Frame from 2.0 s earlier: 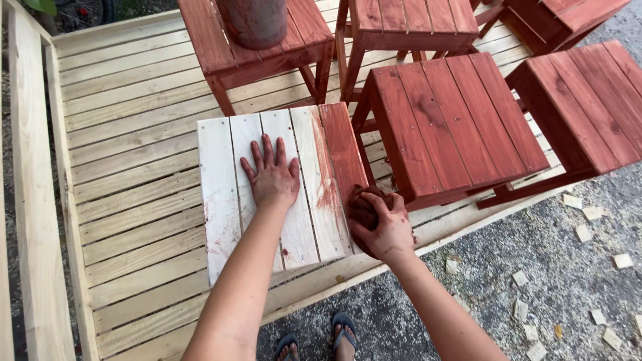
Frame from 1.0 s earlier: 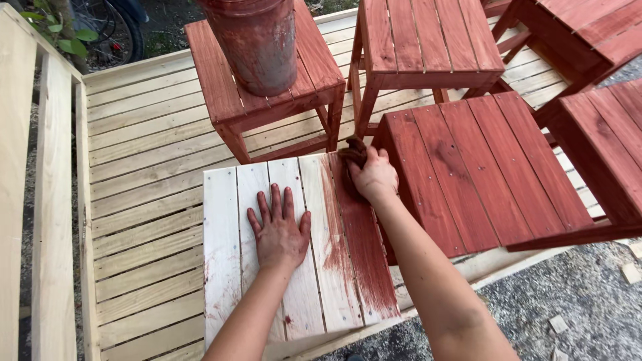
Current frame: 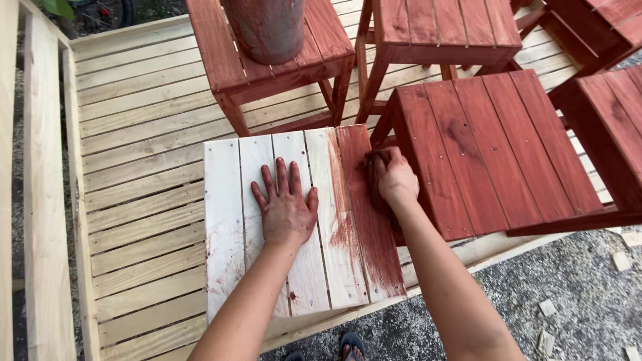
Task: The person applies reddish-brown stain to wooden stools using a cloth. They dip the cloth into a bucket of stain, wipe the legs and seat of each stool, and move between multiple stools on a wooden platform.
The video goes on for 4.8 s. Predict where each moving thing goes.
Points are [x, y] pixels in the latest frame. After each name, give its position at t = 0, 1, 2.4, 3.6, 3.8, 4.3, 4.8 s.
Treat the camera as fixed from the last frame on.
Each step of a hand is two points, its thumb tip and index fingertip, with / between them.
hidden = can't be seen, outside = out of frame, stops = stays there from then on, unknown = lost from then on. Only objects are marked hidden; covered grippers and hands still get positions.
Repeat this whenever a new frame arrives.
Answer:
stain-soaked reddish-brown cloth: [376, 172] [368, 141] [398, 245] [395, 244] [406, 289] [404, 285] [390, 277]
left hand: [313, 189]/[291, 161] [314, 192]/[292, 165] [314, 188]/[292, 160] [312, 187]/[290, 157] [313, 184]/[291, 155] [311, 184]/[291, 157] [329, 212]/[305, 182]
right hand: [375, 156]/[384, 153] [367, 115]/[378, 116] [392, 216]/[402, 212] [392, 217]/[401, 212] [403, 260]/[410, 251] [403, 262]/[406, 249] [391, 249]/[392, 237]

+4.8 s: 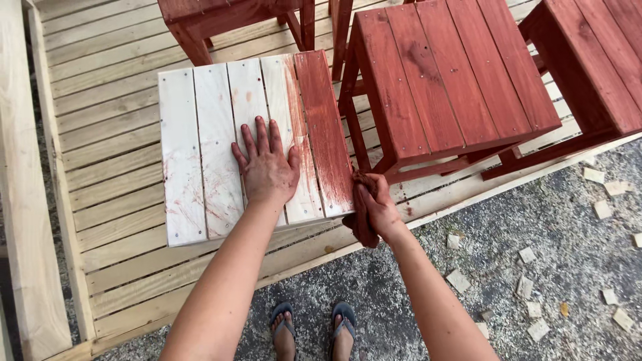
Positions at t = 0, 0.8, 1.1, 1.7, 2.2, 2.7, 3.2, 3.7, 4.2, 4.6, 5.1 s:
stain-soaked reddish-brown cloth: [362, 216] [361, 217] [360, 223] [359, 224] [362, 217] [364, 214] [334, 191] [322, 166] [306, 54] [311, 63] [347, 191]
left hand: [294, 146]/[270, 118] [292, 146]/[268, 118] [292, 147]/[267, 119] [292, 146]/[267, 118] [292, 146]/[268, 118] [293, 147]/[269, 119] [294, 143]/[275, 115] [252, 133]/[232, 107] [255, 130]/[234, 105] [254, 135]/[234, 109] [256, 131]/[236, 103]
right hand: [362, 188]/[364, 178] [362, 193]/[363, 189] [360, 201]/[362, 188] [360, 189]/[360, 180] [363, 190]/[366, 185] [362, 177]/[360, 170] [328, 173]/[331, 144] [314, 171]/[316, 146] [303, 54]/[301, 23] [298, 65]/[301, 50] [332, 204]/[333, 184]

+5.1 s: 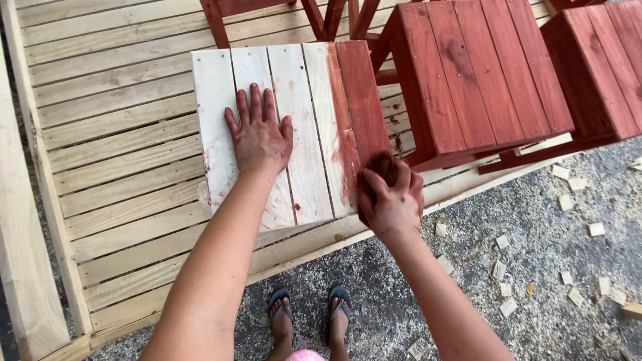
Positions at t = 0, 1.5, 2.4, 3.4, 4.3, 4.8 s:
stain-soaked reddish-brown cloth: [376, 183] [355, 75] [395, 199] [386, 196] [370, 132] [351, 35]
right hand: [361, 194]/[363, 175] [339, 92]/[345, 71] [379, 202]/[381, 185] [374, 205]/[368, 193] [361, 141]/[364, 115] [341, 35]/[344, 19]

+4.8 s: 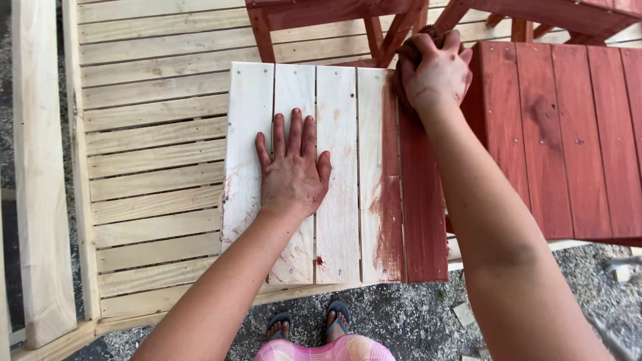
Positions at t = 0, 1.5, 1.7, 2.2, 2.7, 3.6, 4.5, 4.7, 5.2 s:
stain-soaked reddish-brown cloth: [416, 65] [398, 231] [392, 170] [384, 63] [372, 181] [383, 106] [380, 193] [387, 241] [385, 144]
left hand: [326, 154]/[307, 118] [326, 160]/[315, 119] [325, 163]/[313, 122] [318, 168]/[307, 128] [320, 162]/[309, 121] [319, 163]/[299, 123] [317, 156]/[298, 112] [316, 156]/[297, 114] [317, 164]/[300, 122]
right hand: [405, 63]/[412, 45] [380, 235]/[391, 210] [378, 175]/[386, 145] [371, 61]/[382, 44] [352, 188]/[366, 167] [366, 116]/[377, 93] [357, 208]/[372, 175] [364, 252]/[376, 222] [369, 156]/[374, 128]

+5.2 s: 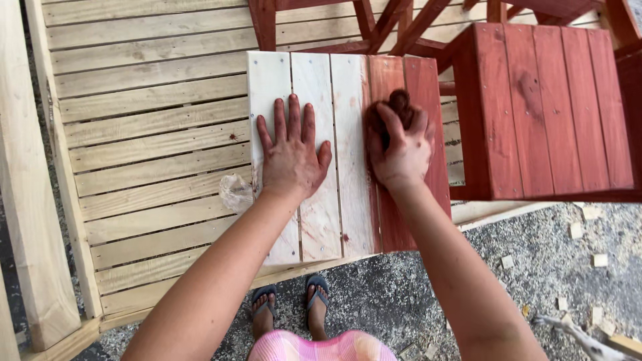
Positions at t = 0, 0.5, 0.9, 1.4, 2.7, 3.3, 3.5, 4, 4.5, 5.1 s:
stain-soaked reddish-brown cloth: [389, 120] [377, 26] [380, 54] [395, 201] [383, 55] [396, 129] [386, 64] [400, 154] [387, 53] [394, 147]
right hand: [374, 133]/[379, 106] [362, 33]/[368, 10] [367, 48]/[374, 26] [371, 218]/[386, 191] [367, 47]/[377, 35] [380, 128]/[391, 116] [373, 63]/[387, 49] [388, 157]/[397, 137] [373, 50]/[389, 42] [381, 143]/[388, 134]

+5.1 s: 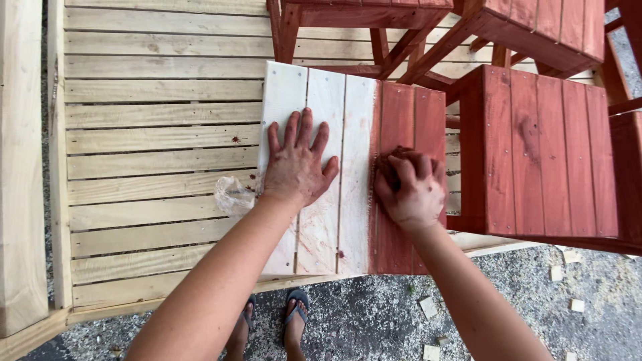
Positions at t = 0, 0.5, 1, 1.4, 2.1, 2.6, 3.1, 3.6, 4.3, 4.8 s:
stain-soaked reddish-brown cloth: [395, 174] [400, 70] [396, 92] [389, 238] [391, 180] [400, 61] [381, 152] [411, 269] [422, 72] [378, 143]
left hand: [335, 158]/[323, 120] [332, 163]/[319, 126] [332, 161]/[319, 124] [333, 153]/[320, 116] [333, 158]/[321, 120] [332, 159]/[322, 120] [329, 156]/[319, 112] [333, 150]/[323, 108] [327, 160]/[317, 117] [327, 157]/[310, 115]
right hand: [383, 169]/[391, 161] [387, 69]/[401, 62] [384, 94]/[396, 83] [376, 235]/[384, 224] [381, 179]/[389, 169] [384, 61]/[395, 57] [368, 154]/[377, 140] [396, 273]/[401, 260] [410, 67]/[425, 63] [364, 148]/[377, 133]

